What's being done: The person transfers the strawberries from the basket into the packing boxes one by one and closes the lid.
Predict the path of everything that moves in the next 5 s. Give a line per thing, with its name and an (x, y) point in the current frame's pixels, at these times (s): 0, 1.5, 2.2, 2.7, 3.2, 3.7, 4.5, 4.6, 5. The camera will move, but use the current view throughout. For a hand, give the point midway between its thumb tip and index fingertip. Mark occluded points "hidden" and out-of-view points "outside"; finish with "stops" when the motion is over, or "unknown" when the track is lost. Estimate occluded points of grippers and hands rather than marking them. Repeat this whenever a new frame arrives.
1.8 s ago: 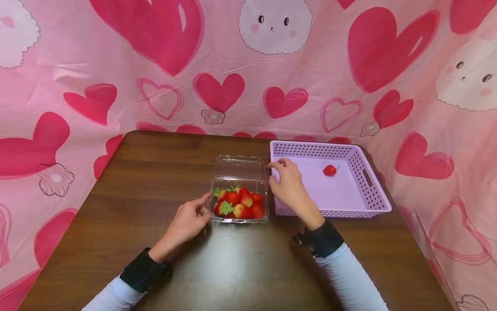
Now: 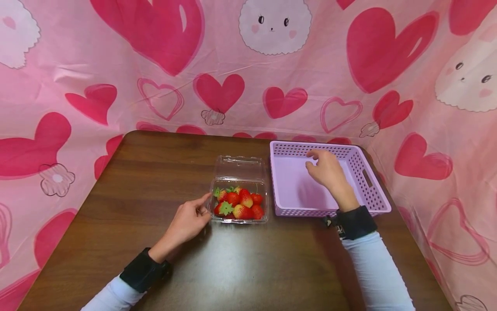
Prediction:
right hand: (309, 159) (328, 162) (332, 162) (330, 163) (330, 167) (330, 174) stops

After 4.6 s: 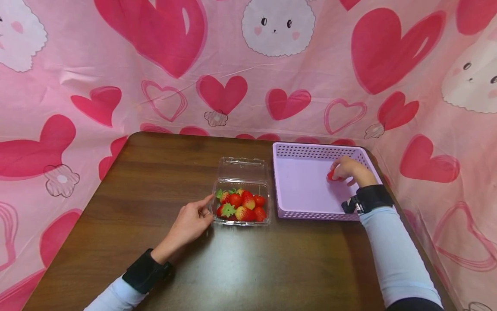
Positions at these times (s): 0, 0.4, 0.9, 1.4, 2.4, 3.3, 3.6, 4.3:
red strawberry: (332, 175) (330, 174) (326, 171) (316, 170) (303, 171) (282, 173) (273, 180) (262, 198)
right hand: (334, 175) (333, 173) (327, 172) (316, 172) (303, 172) (283, 175) (273, 182) (260, 202)

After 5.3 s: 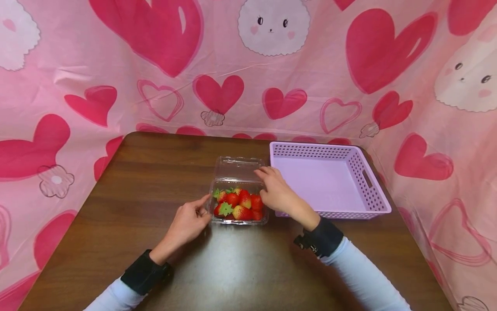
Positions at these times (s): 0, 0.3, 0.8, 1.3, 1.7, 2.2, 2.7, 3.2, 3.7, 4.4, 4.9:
clear plastic clamshell box: (239, 195) (238, 195) (231, 193) (230, 193) (231, 192) (230, 190) (230, 187) (228, 190) (225, 198) stops
left hand: (207, 206) (206, 206) (200, 205) (199, 185) (204, 180) (203, 180) (202, 178) (200, 178) (195, 175) (197, 187) (196, 194)
right hand: (258, 183) (256, 181) (251, 183) (258, 181) (258, 180) (257, 179) (259, 177) (258, 170) (255, 181) (255, 183) (253, 196)

